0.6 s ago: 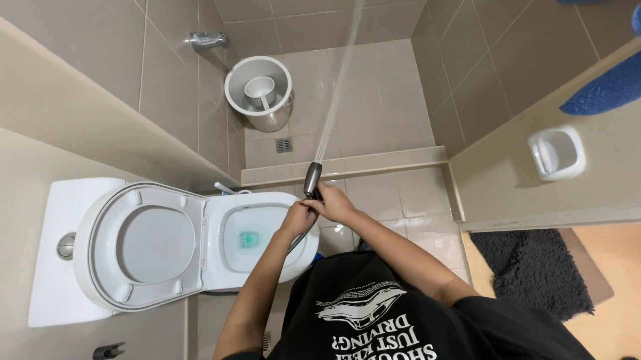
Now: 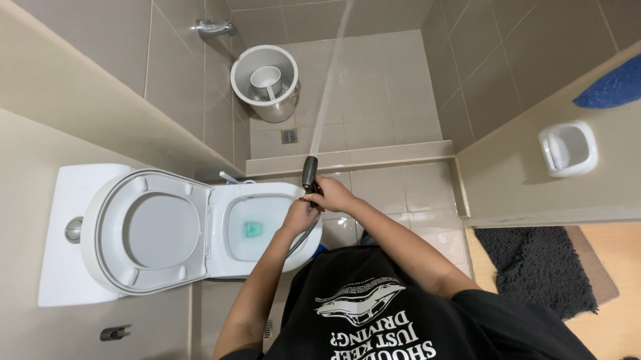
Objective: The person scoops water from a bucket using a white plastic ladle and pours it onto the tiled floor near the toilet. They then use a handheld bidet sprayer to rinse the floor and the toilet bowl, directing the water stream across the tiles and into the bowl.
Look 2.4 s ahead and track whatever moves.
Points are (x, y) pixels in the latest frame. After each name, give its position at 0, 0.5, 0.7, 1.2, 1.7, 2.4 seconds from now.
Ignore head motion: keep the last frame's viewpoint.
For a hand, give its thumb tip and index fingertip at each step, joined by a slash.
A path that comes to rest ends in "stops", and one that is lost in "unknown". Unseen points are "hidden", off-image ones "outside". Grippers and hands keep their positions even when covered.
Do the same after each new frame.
chrome handheld bidet sprayer: (311, 175) (288, 170) (283, 168) (273, 175) (283, 181) (295, 187)
left hand: (320, 207)/(320, 207) (301, 194)/(298, 191) (294, 191)/(292, 187) (291, 193)/(289, 192) (302, 202)/(300, 203) (310, 208)/(308, 206)
right hand: (304, 199)/(311, 188) (288, 192)/(294, 177) (287, 188)/(289, 175) (280, 195)/(282, 181) (289, 207)/(289, 190) (298, 213)/(303, 198)

